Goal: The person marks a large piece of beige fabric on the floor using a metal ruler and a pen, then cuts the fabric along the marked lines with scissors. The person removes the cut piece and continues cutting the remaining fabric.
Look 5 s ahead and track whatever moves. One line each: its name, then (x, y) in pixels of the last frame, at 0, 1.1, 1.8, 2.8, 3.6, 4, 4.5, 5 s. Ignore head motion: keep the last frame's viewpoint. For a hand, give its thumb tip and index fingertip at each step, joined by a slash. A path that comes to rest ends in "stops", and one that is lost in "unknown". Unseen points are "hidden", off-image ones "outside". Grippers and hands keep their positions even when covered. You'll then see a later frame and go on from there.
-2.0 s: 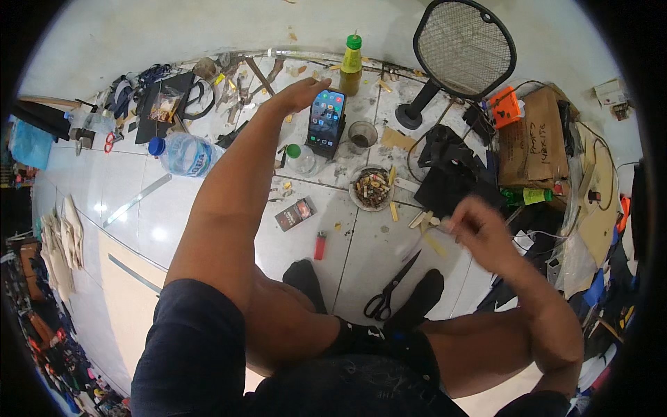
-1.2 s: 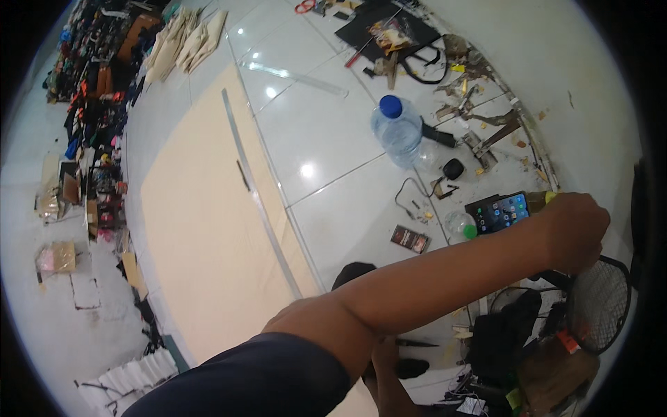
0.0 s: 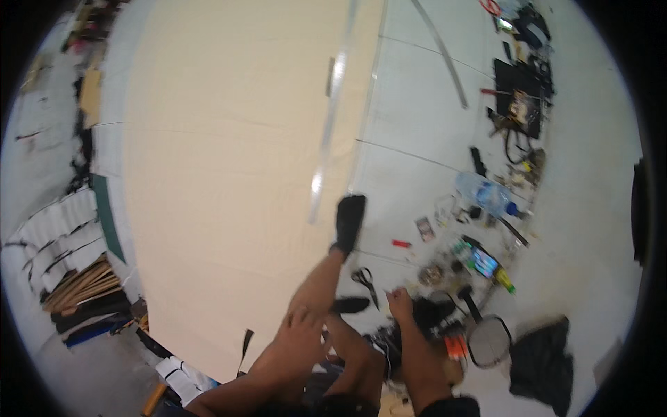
long metal ruler: (333, 99) (333, 99) (333, 99) (333, 99) (340, 143) (336, 148) stops
black pen: (329, 76) (329, 76) (329, 76) (329, 76) (351, 49) (340, 57) (345, 62) (342, 57)
left hand: (329, 337)/(321, 319) (379, 236)/(362, 229) (371, 257)/(372, 264) (332, 208)/(325, 223) (330, 223)/(325, 247) (331, 217)/(325, 227) (322, 221)/(323, 225) (371, 284)/(376, 282)
right hand: (387, 290)/(395, 289) (536, 196)/(543, 202) (532, 90)/(532, 81) (330, 58)/(312, 62) (351, 51)/(339, 46) (344, 54)/(333, 53) stops

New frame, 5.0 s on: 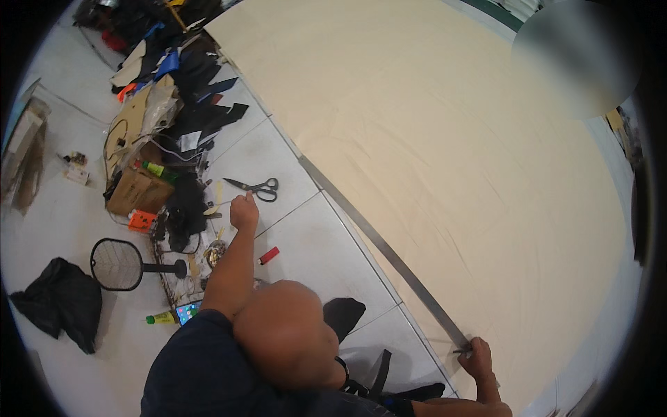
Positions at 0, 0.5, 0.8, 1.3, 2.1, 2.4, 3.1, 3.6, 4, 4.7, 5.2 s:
long metal ruler: (394, 260) (365, 208) (340, 187) (323, 180) (341, 210) (343, 203) (343, 201) (341, 200) (336, 202) (327, 186) (328, 184)
black pen: (464, 351) (457, 303) (400, 262) (378, 257) (462, 264) (402, 282) (399, 284) (403, 284) (400, 288) stops
left hand: (249, 196)/(247, 202) (296, 177)/(293, 171) (303, 164)/(299, 156) (309, 166)/(302, 153) (310, 173)/(295, 150) stops
right hand: (461, 357)/(469, 348) (443, 309)/(458, 307) (388, 267)/(401, 264) (376, 263)/(388, 258) (451, 267)/(451, 263) (400, 294)/(412, 287) (401, 295)/(409, 288) stops

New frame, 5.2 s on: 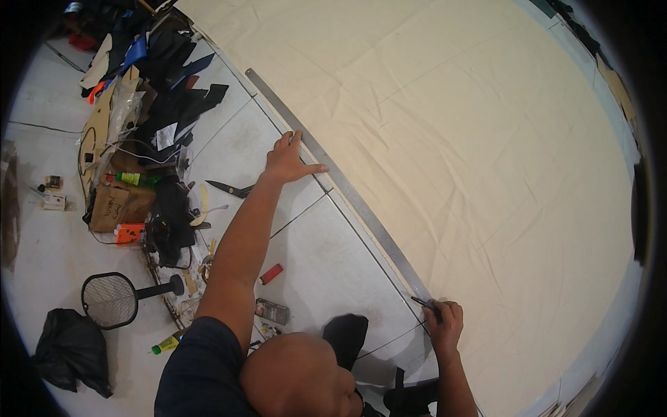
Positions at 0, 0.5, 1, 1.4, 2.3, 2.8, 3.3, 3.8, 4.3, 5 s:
long metal ruler: (341, 181) (342, 182) (345, 185) (346, 193) (339, 184) (328, 162) (341, 181) (328, 160) (318, 148) (308, 135)
black pen: (426, 304) (427, 305) (429, 301) (447, 308) (428, 273) (340, 162) (409, 242) (334, 136) (275, 72) (259, 57)
left hand: (325, 171)/(295, 131) (326, 172)/(296, 131) (324, 168)/(298, 129) (319, 166)/(293, 127) (320, 168)/(296, 128) (327, 174)/(298, 131) (319, 154)/(300, 131) (313, 146)/(301, 129) (317, 150)/(306, 133) (318, 150)/(310, 141)
right hand: (428, 312)/(437, 304) (429, 311)/(437, 304) (435, 309)/(443, 303) (435, 293)/(435, 286) (417, 278)/(422, 273) (346, 178)/(349, 174) (393, 238)/(392, 230) (331, 154)/(336, 152) (273, 87)/(279, 86) (255, 68)/(258, 67)

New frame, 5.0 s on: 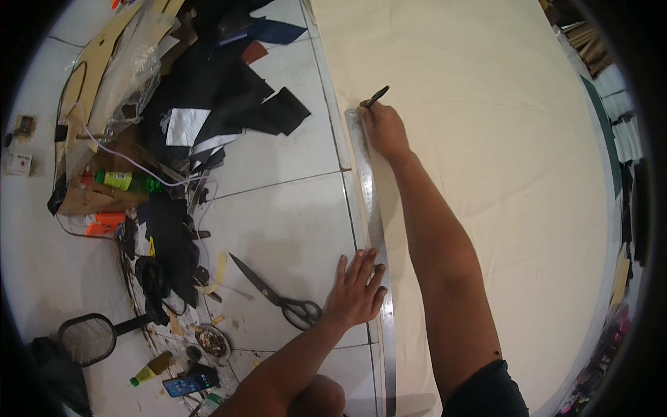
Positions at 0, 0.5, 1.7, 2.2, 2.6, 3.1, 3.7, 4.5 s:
long metal ruler: (380, 261) (386, 283) (381, 367) outside outside outside outside outside
black pen: (375, 97) (398, 235) outside outside outside outside outside outside
left hand: (383, 291)/(379, 269) (377, 289)/(377, 264) (365, 237)/(362, 206) (378, 369)/(384, 352) (374, 391)/(393, 385) (377, 390)/(387, 384) (397, 399)/(402, 393) (398, 361)/(410, 342)
right hand: (363, 110)/(365, 108) (385, 232)/(387, 219) outside outside outside outside outside outside

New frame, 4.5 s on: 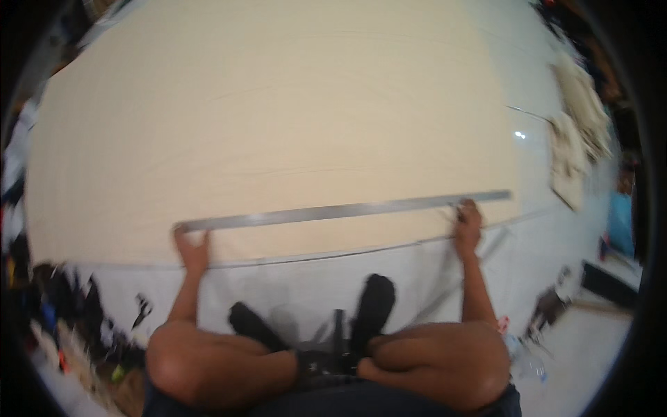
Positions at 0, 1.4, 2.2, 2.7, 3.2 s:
long metal ruler: (344, 211) (376, 203) (386, 206) (348, 210) (350, 213)
black pen: (460, 213) (495, 195) (497, 196) (504, 196) (507, 195)
left hand: (209, 231)/(182, 224) (211, 229)/(182, 222) (207, 234)/(181, 226) (221, 229)/(189, 223) (224, 232)/(191, 225)
right hand: (466, 218)/(466, 207) (495, 199)/(503, 193) (499, 199)/(506, 194) (505, 199)/(511, 194) (507, 198)/(513, 194)

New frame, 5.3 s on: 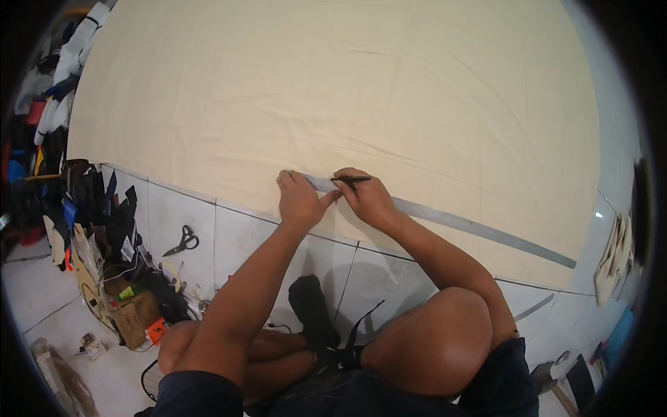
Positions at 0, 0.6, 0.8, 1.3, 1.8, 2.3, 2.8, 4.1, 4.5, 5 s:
long metal ruler: (440, 217) (439, 215) (443, 218) (450, 224) (448, 231) (450, 231) (476, 231) (445, 246) (434, 250) (455, 255)
black pen: (350, 178) (450, 206) (514, 235) (573, 260) (585, 268) (585, 266) (563, 254) (515, 285) (516, 289) (516, 294)
left hand: (337, 193)/(294, 175) (335, 193)/(287, 172) (331, 194)/(285, 172) (307, 188)/(272, 170) (300, 188)/(265, 169) (300, 187)/(266, 169) (302, 188)/(268, 171) (313, 219)/(275, 194) (317, 227)/(275, 207) (302, 220)/(270, 200)
right hand: (340, 183)/(339, 179) (432, 204)/(433, 203) (495, 227)/(495, 228) (565, 252)/(562, 253) (582, 259)/(578, 264) (581, 260)/(579, 262) (560, 251)/(562, 253) (518, 273)/(529, 268) (521, 276)/(530, 273) (526, 280)/(537, 280)

